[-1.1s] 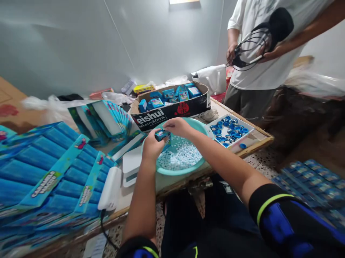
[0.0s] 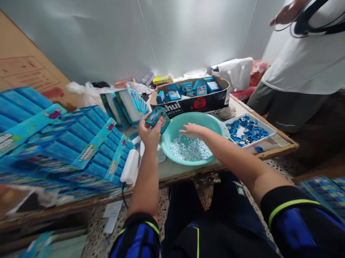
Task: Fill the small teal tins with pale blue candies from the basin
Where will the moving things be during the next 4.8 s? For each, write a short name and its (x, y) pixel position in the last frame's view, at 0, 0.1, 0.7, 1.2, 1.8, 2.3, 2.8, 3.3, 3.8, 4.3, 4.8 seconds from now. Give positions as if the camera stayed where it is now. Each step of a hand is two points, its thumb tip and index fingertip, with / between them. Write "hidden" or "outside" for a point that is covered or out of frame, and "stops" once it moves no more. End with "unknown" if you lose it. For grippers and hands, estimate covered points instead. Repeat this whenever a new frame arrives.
small teal candy tin: (158, 119) (141, 124) (145, 138) (146, 141) (146, 141) (139, 134) (181, 137) (179, 138) (180, 138) stops
handful of pale blue candies: hidden hidden hidden hidden hidden hidden hidden (193, 114) (186, 121) (188, 122) (186, 119)
left hand: (161, 120)/(150, 114) (149, 124)/(137, 118) (148, 135)/(140, 132) (135, 136)/(131, 135) (111, 146)/(128, 140) (145, 135)/(134, 129) (183, 140)/(183, 130) (182, 141)/(181, 130) (184, 140)/(184, 130) (184, 138)/(182, 128) (187, 140)/(186, 131)
right hand: (179, 132)/(182, 132) (176, 144)/(179, 138) (184, 167)/(181, 162) (192, 157)/(187, 158) (186, 145)/(187, 147) (185, 168)/(189, 150) unknown

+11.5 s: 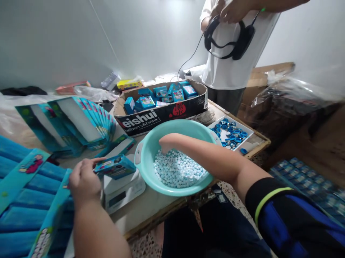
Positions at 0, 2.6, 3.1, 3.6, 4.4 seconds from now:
left hand: (92, 159)/(103, 159) (91, 156)/(71, 151) (99, 154)/(87, 147) (84, 158)/(77, 153) (85, 161)/(85, 155)

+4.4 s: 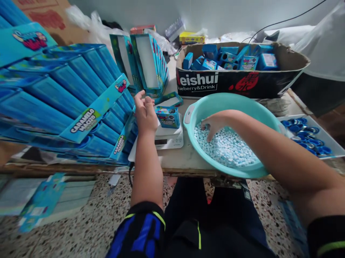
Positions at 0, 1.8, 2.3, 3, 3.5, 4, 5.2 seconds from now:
right hand: (210, 142)/(209, 130) (201, 132)/(199, 127) (200, 130)/(198, 127) (206, 142)/(200, 128) (209, 141)/(205, 131) (210, 137)/(205, 130) (209, 136)/(209, 134)

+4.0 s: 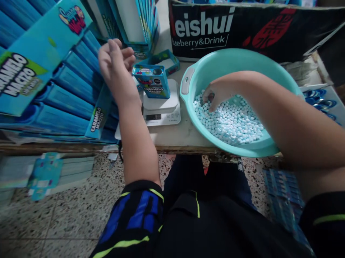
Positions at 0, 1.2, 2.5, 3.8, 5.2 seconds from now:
left hand: (104, 40)/(117, 46) (90, 41)/(105, 47) (100, 42)/(113, 54) (93, 40)/(108, 52) (95, 36)/(107, 47)
right hand: (209, 112)/(204, 104) (208, 111)/(208, 108) (202, 83)/(198, 83) (199, 89)/(198, 94) (207, 59)/(203, 62)

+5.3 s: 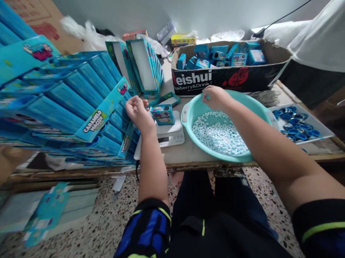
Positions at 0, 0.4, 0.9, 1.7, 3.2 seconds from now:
left hand: (134, 94)/(137, 98) (137, 94)/(139, 98) (138, 94)/(141, 98) (175, 111)/(167, 105) (132, 98)/(141, 100)
right hand: (203, 97)/(202, 100) (204, 99)/(204, 102) (204, 99)/(204, 102) (200, 106)/(199, 102) (203, 101)/(202, 98)

